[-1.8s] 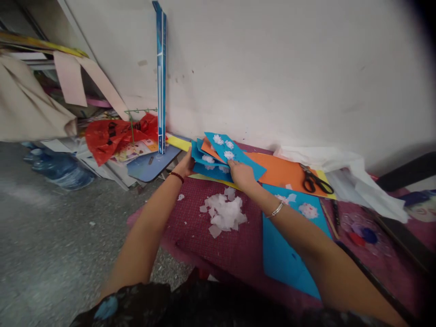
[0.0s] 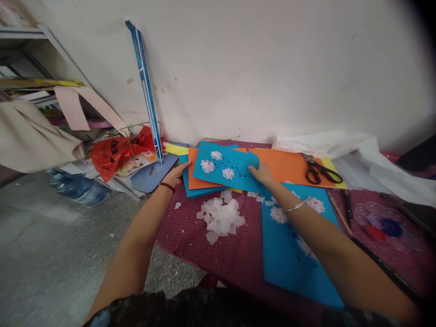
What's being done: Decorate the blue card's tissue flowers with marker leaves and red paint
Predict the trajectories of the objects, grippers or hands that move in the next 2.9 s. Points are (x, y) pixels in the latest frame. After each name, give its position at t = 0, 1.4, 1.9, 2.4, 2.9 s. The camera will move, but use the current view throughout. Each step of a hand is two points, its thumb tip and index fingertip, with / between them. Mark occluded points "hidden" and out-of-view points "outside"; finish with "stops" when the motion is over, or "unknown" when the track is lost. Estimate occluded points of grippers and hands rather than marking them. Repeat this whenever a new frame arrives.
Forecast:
stack of blue and orange flower cards: (222, 167) (223, 169) (227, 163) (247, 112) (321, 123)
left hand: (193, 162)/(195, 162) (199, 162)/(199, 160) (211, 154)/(209, 150) (237, 102)/(238, 100) (254, 132)/(247, 128)
right hand: (248, 166)/(255, 158) (248, 159)/(249, 160) (248, 154)/(248, 155) (283, 133)/(265, 135) (401, 138)/(384, 111)

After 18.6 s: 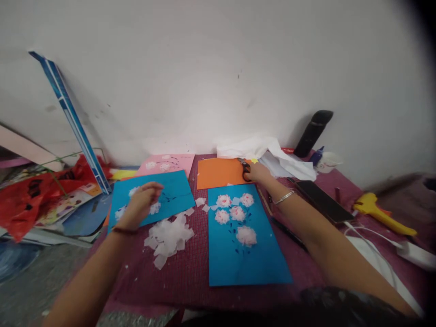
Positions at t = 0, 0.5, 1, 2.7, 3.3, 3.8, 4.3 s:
black-handled scissors: (246, 169) (285, 181) (320, 267) (300, 250) stops
large white tissue sheet: (262, 150) (262, 150) (262, 150) (236, 91) (213, 103) (214, 141) (216, 149)
right hand: (246, 174)/(250, 168) (289, 191)/(288, 182) (320, 284)/(319, 266) (266, 78)/(261, 72) (213, 138)/(209, 128) (217, 150)/(216, 146) (219, 154)/(219, 152)

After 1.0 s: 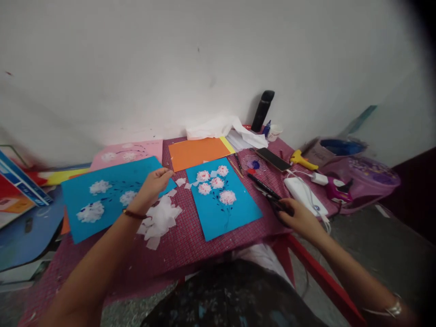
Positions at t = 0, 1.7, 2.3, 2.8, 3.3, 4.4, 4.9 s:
black-handled scissors: (277, 204) (264, 199) stops
large white tissue sheet: (223, 128) (203, 64) (183, 74) (183, 123) (186, 131) hidden hidden
pink flower card: (128, 153) (128, 153) (128, 153) (128, 153) (128, 153) (133, 144) (130, 145)
left hand: (175, 172)/(172, 177) (182, 81)/(183, 84) (178, 77)/(176, 92) (167, 154)/(161, 149) (168, 149)/(163, 149) (160, 142)/(161, 144) (158, 141)/(158, 144)
right hand: (279, 212)/(277, 203) (230, 51)/(224, 46) (189, 111)/(182, 102) (188, 131)/(186, 128) (191, 136)/(190, 134) (163, 144)/(163, 143) (153, 154)/(155, 155)

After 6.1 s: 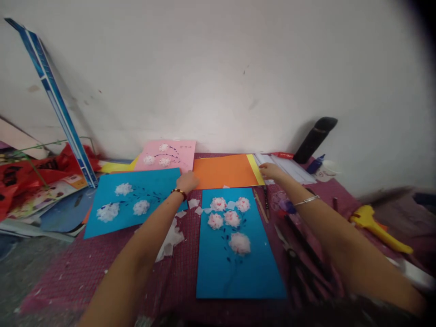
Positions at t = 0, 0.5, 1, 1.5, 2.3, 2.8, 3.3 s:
plain orange and yellow sheets: (225, 171) (226, 169) (225, 167) (252, 122) (243, 151) (260, 160) hidden
rounded magenta paper piece: hidden hidden hidden (217, 179) (217, 179) (226, 173) (240, 165)
left hand: (195, 179)/(191, 176) (199, 178)/(196, 177) (198, 180)/(198, 181) (207, 149)/(206, 152) (201, 172)/(203, 169) unknown
right hand: (254, 167)/(256, 167) (245, 159)/(246, 158) (245, 167)/(244, 166) (280, 147)/(279, 143) unknown

